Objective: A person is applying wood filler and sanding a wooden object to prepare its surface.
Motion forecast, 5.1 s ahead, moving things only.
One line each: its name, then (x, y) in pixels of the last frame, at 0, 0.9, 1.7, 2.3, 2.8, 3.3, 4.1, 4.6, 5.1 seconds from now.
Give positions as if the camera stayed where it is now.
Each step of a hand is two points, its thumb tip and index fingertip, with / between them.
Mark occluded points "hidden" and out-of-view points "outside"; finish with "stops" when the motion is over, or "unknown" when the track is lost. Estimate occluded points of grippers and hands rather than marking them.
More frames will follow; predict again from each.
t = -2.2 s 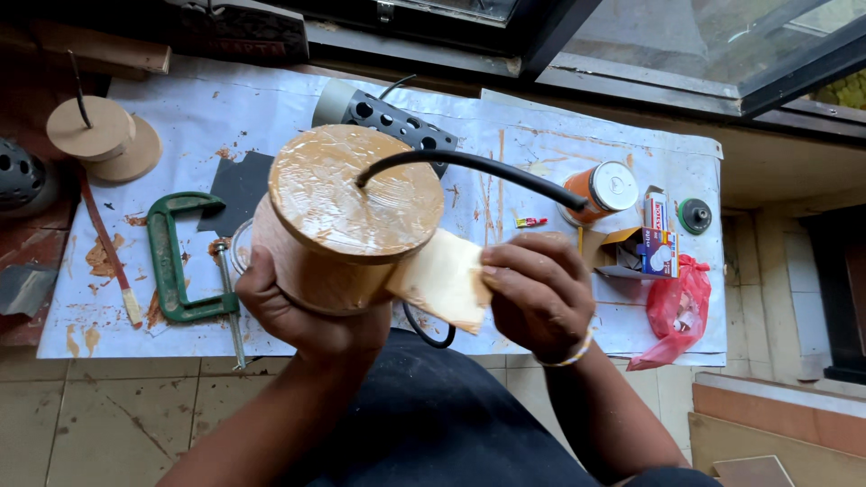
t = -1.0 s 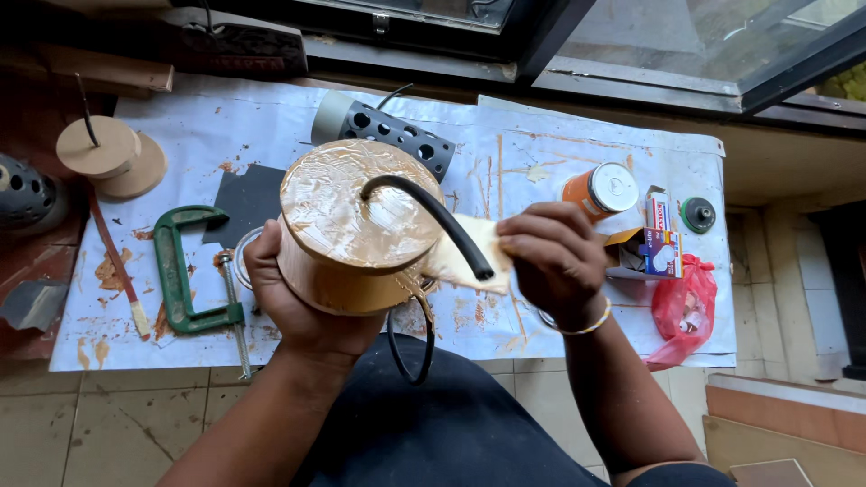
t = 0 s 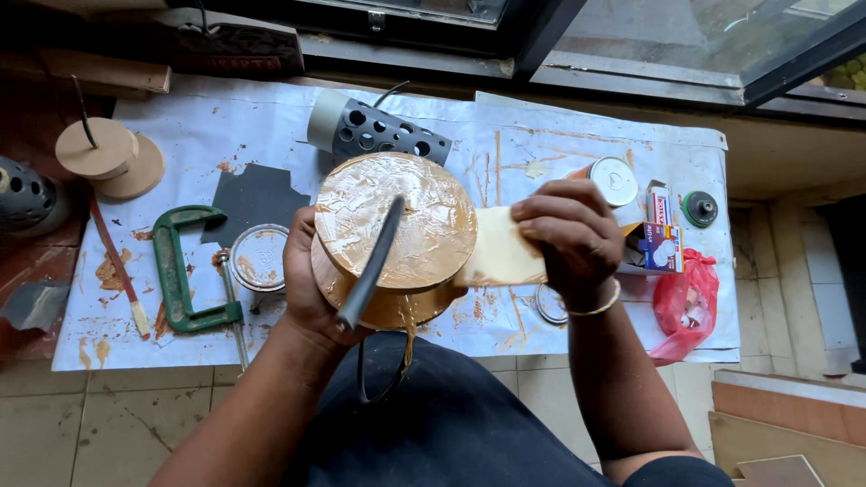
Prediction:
spool-shaped wooden lamp base with black cord: (394, 239) (397, 233) (381, 211) (376, 203) (373, 205) (362, 204) (360, 213) (365, 218) (368, 219)
flat cream filler spreader: (503, 248) (482, 247) (448, 239) (414, 307) (423, 266) (425, 265) (419, 311) (442, 265) (410, 298)
left hand: (339, 197)/(396, 197) (327, 198)/(392, 184) (301, 213)/(350, 172) (299, 228)/(308, 164) (311, 236)/(316, 176) (305, 261)/(290, 188) (258, 261)/(291, 179) (285, 247)/(331, 194) (287, 248)/(323, 192)
right hand: (514, 230)/(510, 233) (498, 224)/(489, 237) (461, 233)/(449, 240) (442, 351)/(426, 328) (447, 284)/(428, 280) (450, 306)/(437, 289) (447, 323)/(442, 317) (462, 280)/(450, 284) (433, 313)/(427, 314)

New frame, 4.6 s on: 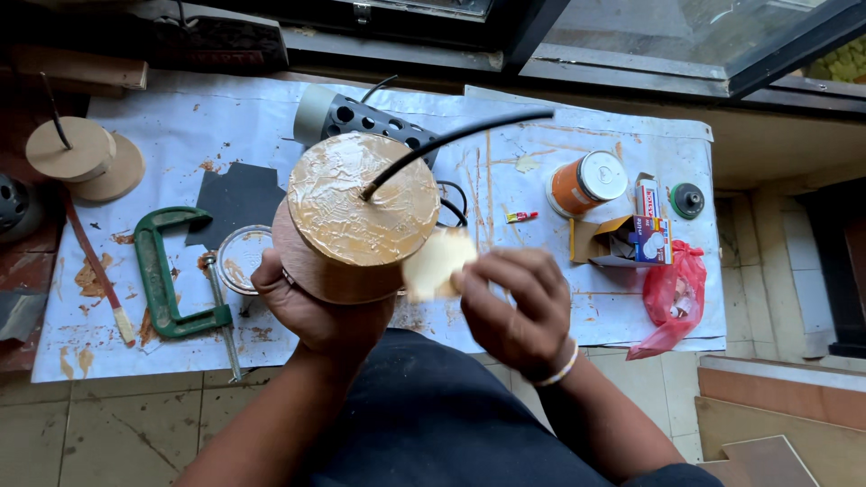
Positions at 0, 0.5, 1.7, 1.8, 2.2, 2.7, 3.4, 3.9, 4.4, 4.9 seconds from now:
flat cream filler spreader: (438, 265) (407, 300) (413, 283) (399, 311) (398, 302) (407, 278) (418, 301) (424, 299) (526, 244) (433, 268)
left hand: (276, 250)/(321, 193) (277, 251)/(313, 191) (277, 245)/(321, 201) (280, 247)/(323, 199) (275, 247)/(314, 197) (275, 235)/(326, 198) (267, 238)/(329, 198) (278, 238)/(331, 204) (283, 236)/(350, 199) (277, 239)/(345, 198)
right hand: (460, 280)/(448, 285) (431, 315)/(425, 316) (432, 295)/(431, 297) (430, 320)/(425, 321) (424, 311)/(418, 312) (433, 279)/(426, 282) (441, 303)/(437, 306) (456, 305)/(443, 307) (528, 265)/(541, 254) (456, 275)/(442, 280)

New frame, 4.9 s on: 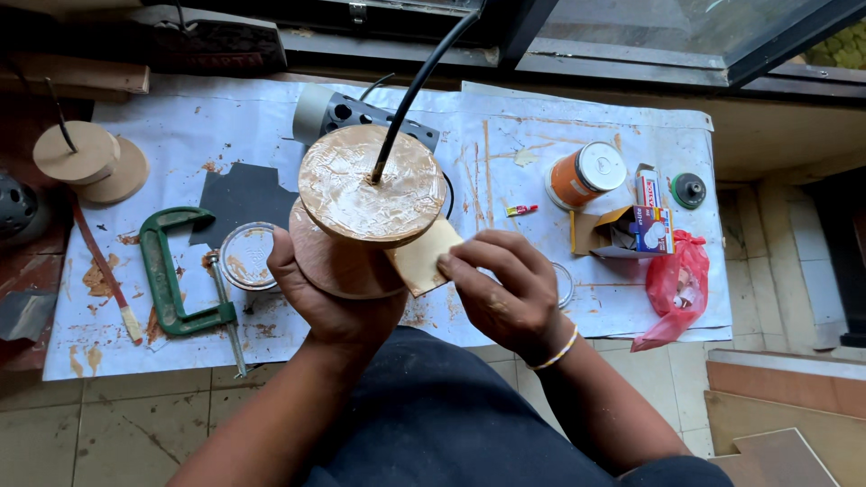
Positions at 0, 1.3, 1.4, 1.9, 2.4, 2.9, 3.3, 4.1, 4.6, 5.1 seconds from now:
spool-shaped wooden lamp base with black cord: (367, 208) (354, 208) (351, 209) (355, 214) (351, 201) (338, 191) (340, 195) (352, 209) (343, 213) (344, 216)
flat cream filler spreader: (428, 257) (431, 279) (444, 305) (469, 180) (465, 208) (438, 281) (514, 241) (445, 265) (440, 273) (475, 264)
left hand: (275, 231)/(341, 191) (256, 240)/(333, 189) (263, 229)/(342, 172) (270, 228)/(328, 195) (272, 217)/(330, 179) (270, 224)/(315, 189) (260, 238)/(303, 178) (286, 267)/(308, 235) (289, 259)/(317, 222) (293, 249)/(329, 206)
right hand: (450, 263)/(437, 268) (463, 289)/(453, 292) (483, 305)/(476, 301) (489, 193)/(499, 188) (482, 224)/(487, 222) (446, 300)/(458, 287) (510, 262)/(510, 240) (457, 272)/(478, 271) (453, 278)/(468, 273) (484, 269)/(498, 260)

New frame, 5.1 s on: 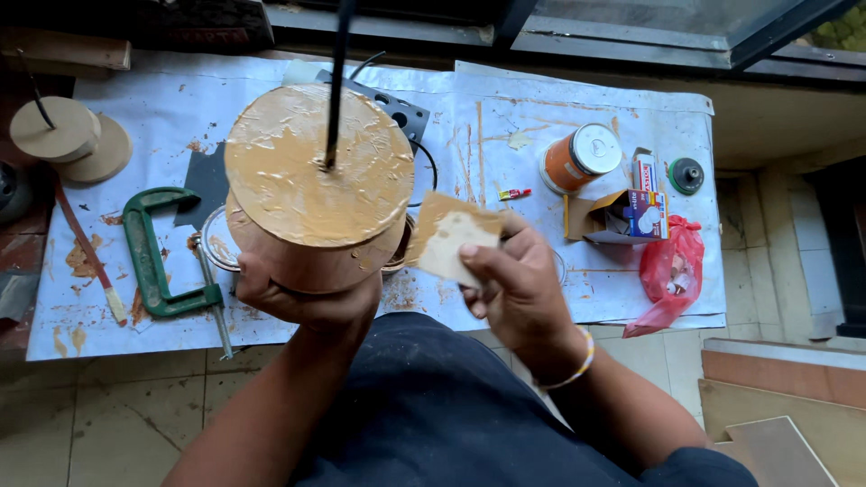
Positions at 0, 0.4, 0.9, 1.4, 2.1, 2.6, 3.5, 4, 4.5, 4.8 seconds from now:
spool-shaped wooden lamp base with black cord: (317, 188) (384, 165) (454, 179) (406, 173) (391, 181) (390, 183) (384, 182) (415, 173) (434, 165) (444, 164)
flat cream filler spreader: (455, 239) (475, 177) (521, 216) (450, 201) (425, 219) (397, 244) (433, 256) (481, 225) (517, 222) (535, 202)
left hand: (260, 220)/(302, 178) (306, 192)/(347, 150) (386, 195)/(412, 152) (334, 189)/(355, 137) (327, 203)/(350, 146) (330, 215)/(338, 157) (306, 183)/(355, 149) (337, 176)/(383, 144) (361, 164)/(397, 134) (381, 162)/(418, 139)
right hand: (464, 244)/(479, 236) (495, 172)/(489, 178) (539, 228)/(530, 230) (454, 224)/(447, 225) (438, 247)/(431, 239) (417, 273)/(409, 263) (457, 271)/(454, 280) (503, 228)/(504, 239) (546, 229)/(548, 240) (569, 211)/(568, 216)

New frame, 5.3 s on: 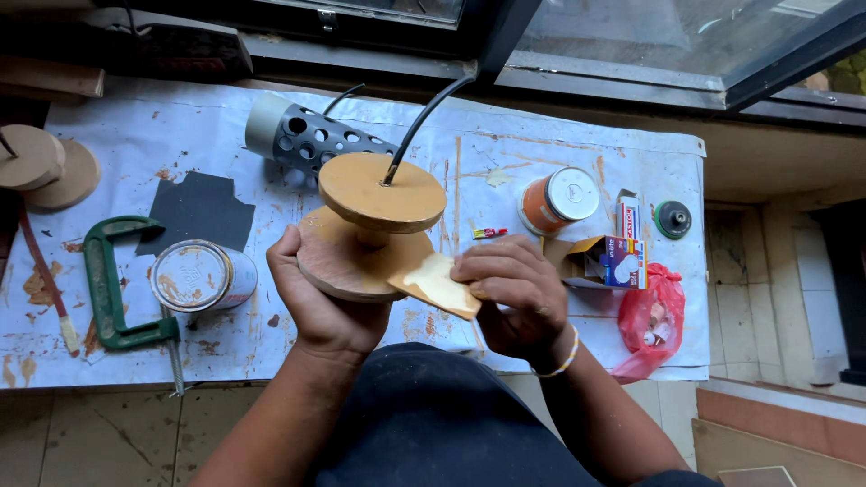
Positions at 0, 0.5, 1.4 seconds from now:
spool-shaped wooden lamp base with black cord: (375, 225) (244, 213) (197, 232)
flat cream filler spreader: (437, 285) (411, 251) hidden
left hand: (295, 228)/(342, 207) (156, 235)/(215, 193) (93, 246)/(165, 215)
right hand: (458, 297)/(464, 297) (428, 257)/(430, 246) (349, 283)/(350, 288)

